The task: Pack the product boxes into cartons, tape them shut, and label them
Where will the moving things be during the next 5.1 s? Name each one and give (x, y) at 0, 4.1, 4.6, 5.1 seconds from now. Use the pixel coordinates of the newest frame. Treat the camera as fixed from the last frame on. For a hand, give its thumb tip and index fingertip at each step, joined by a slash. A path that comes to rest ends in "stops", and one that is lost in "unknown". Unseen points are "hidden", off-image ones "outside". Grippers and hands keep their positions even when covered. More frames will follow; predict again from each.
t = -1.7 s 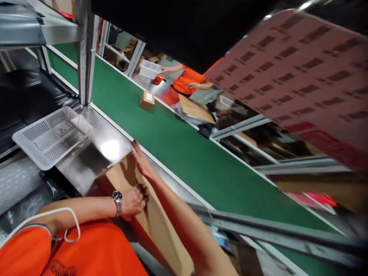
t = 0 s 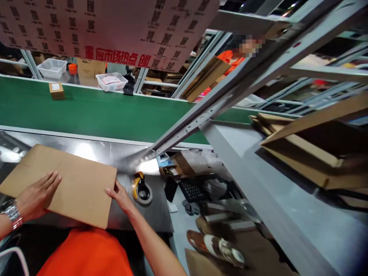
brown cardboard carton: (64, 186) (76, 188) (72, 189) (66, 189)
yellow tape dispenser with tape roll: (141, 190) (25, 170) (69, 184) (131, 208)
left hand: (44, 204)/(61, 179) (42, 159)/(42, 167) unknown
right hand: (109, 189)/(108, 177) (34, 168)/(48, 163) (76, 184)/(82, 177) (133, 212)/(129, 202)

